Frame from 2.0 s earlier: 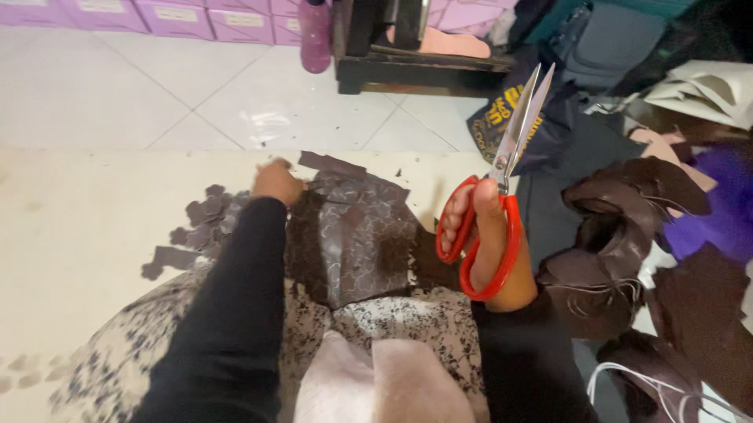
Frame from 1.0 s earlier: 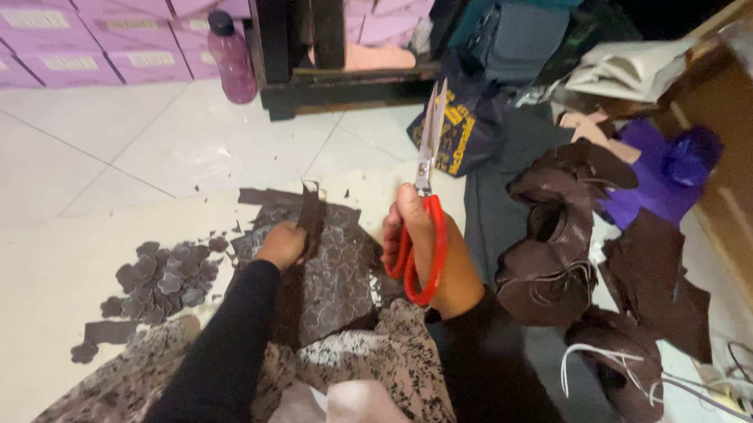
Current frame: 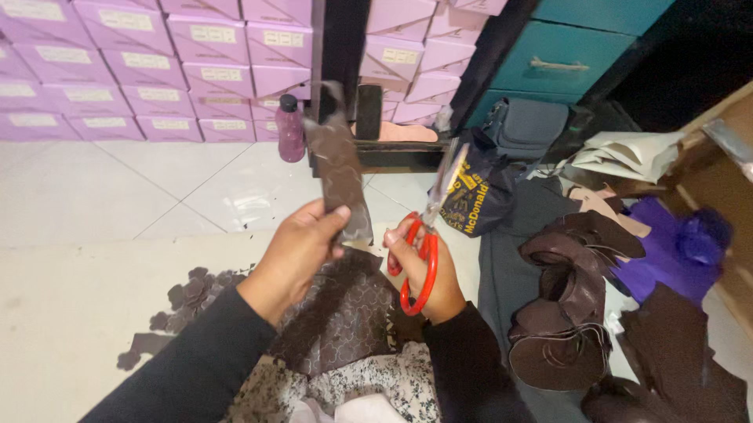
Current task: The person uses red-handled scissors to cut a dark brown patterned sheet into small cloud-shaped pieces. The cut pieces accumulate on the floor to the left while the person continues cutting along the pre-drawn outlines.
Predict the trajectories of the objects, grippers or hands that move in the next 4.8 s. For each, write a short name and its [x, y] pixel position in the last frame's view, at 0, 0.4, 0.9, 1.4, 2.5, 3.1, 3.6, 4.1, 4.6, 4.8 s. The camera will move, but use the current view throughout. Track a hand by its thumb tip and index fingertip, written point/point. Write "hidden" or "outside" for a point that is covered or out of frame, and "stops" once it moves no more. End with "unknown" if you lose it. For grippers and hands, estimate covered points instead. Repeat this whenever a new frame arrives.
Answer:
red-handled scissors: [428, 220] [379, 250] [375, 253] [371, 252] [374, 254] [374, 258] [378, 257] [376, 257] [380, 259] [382, 255]
brown strip with flower outlines: [339, 174] [311, 178] [314, 188] [293, 194] [298, 182] [304, 181] [308, 189] [305, 188] [309, 204] [313, 212]
left hand: [348, 212]/[359, 211] [357, 210]/[353, 211] [355, 214]/[355, 207] [349, 215]/[346, 216] [347, 214]/[346, 212] [345, 215]/[348, 213] [355, 221]/[353, 209] [351, 220]/[349, 209] [357, 222]/[355, 220] [362, 222]/[356, 230]
right hand: [390, 235]/[394, 243] [354, 273]/[359, 278] [355, 272]/[358, 280] [357, 265]/[352, 284] [365, 270]/[369, 297] [366, 275]/[371, 300] [370, 278]/[366, 294] [369, 274]/[370, 295] [377, 275]/[365, 291] [377, 268]/[369, 289]

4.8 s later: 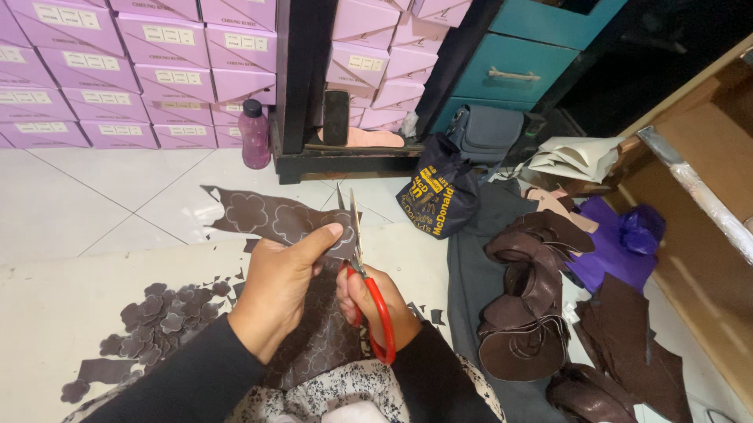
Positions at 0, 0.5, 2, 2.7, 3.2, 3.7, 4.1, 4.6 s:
brown strip with flower outlines: [285, 221] [289, 237] [264, 210] [272, 193] [290, 186] [295, 179] [307, 179] [313, 186]
left hand: [336, 229]/[330, 238] [333, 231]/[336, 257] [317, 221]/[317, 219] [318, 215]/[323, 208] [334, 226]/[337, 210] [329, 225]/[333, 204] [325, 223]/[322, 208] [332, 230]/[333, 215]
right hand: [352, 274]/[345, 296] [339, 268]/[329, 282] [342, 278]/[348, 304] [337, 273]/[344, 300] [349, 275]/[348, 299] [351, 275]/[357, 301] [342, 274]/[350, 303] [345, 274]/[349, 301]

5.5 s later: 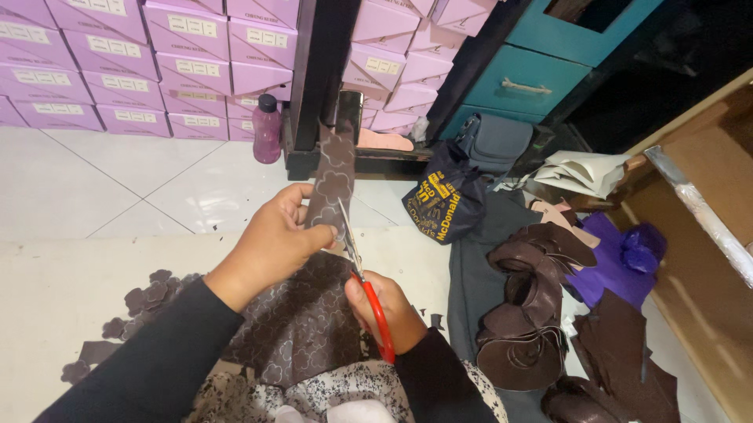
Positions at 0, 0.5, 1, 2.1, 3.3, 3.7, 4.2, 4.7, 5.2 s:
brown strip with flower outlines: [333, 188] [338, 192] [345, 195] [346, 197] [332, 192] [326, 196] [329, 198] [326, 195] [323, 191]
left hand: [333, 230]/[333, 200] [330, 232]/[326, 195] [334, 240]/[334, 203] [337, 237]/[334, 205] [346, 232]/[350, 223] [346, 232]/[347, 225] [349, 235]/[351, 227] [344, 227]/[346, 214] [343, 225]/[342, 213]

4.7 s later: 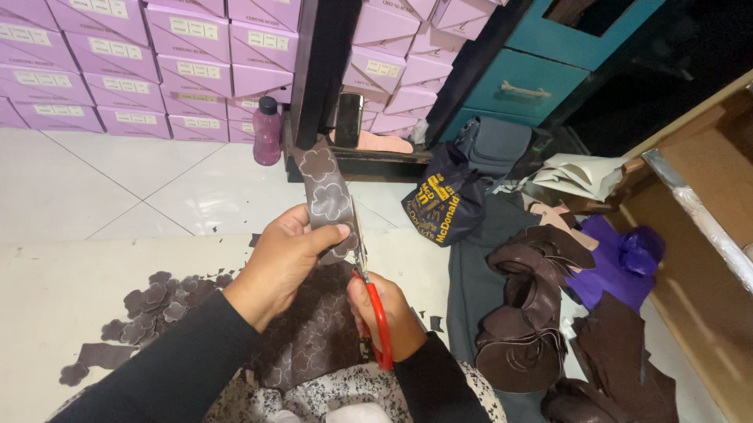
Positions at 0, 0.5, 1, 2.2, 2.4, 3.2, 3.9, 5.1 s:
brown strip with flower outlines: [327, 197] [324, 193] [327, 190] [357, 191] [364, 198] [361, 206] [365, 217] [357, 223]
left hand: [345, 229]/[346, 216] [343, 227]/[343, 215] [336, 228]/[337, 216] [346, 229]/[353, 226] [346, 231]/[353, 228] [335, 222]/[348, 212] [338, 222]/[345, 223] [335, 229]/[342, 232]

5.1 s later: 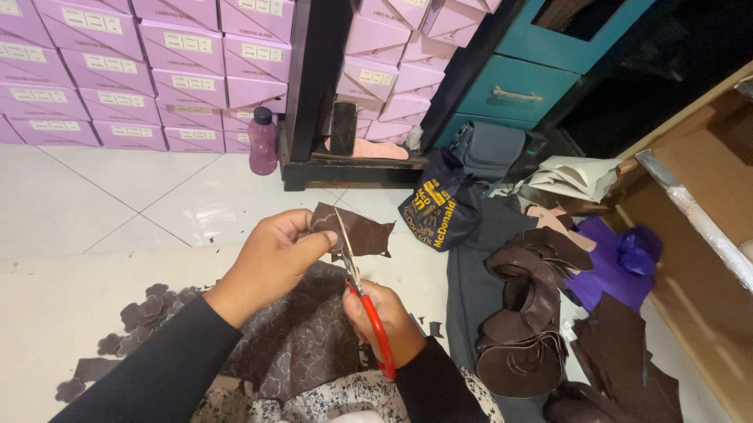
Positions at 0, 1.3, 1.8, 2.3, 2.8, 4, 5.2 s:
brown strip with flower outlines: [352, 231] [369, 233] [362, 219] [360, 212] [360, 220] [352, 228] [342, 232]
left hand: [330, 238]/[338, 240] [338, 245]/[334, 239] [347, 251]/[346, 253] [345, 249]/[346, 249] [337, 243]/[343, 247] stops

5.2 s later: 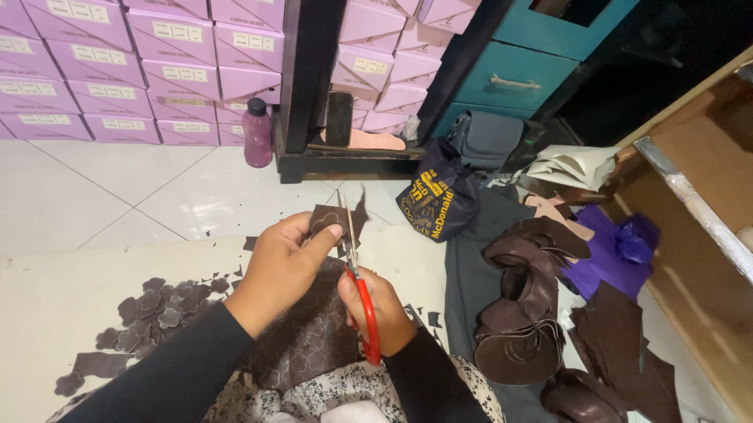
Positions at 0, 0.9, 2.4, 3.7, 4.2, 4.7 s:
brown strip with flower outlines: [338, 223] [321, 222] [331, 218] [337, 227] [332, 230] [328, 228]
left hand: [336, 231]/[345, 229] [325, 233]/[333, 234] [330, 226]/[336, 236] [328, 236]/[328, 249] [320, 238]/[325, 244] [324, 233]/[324, 229]
right hand: [341, 278]/[341, 296] [338, 287]/[343, 305] [346, 278]/[345, 306] [344, 288]/[342, 305] [342, 296]/[346, 312] [344, 297]/[346, 309]

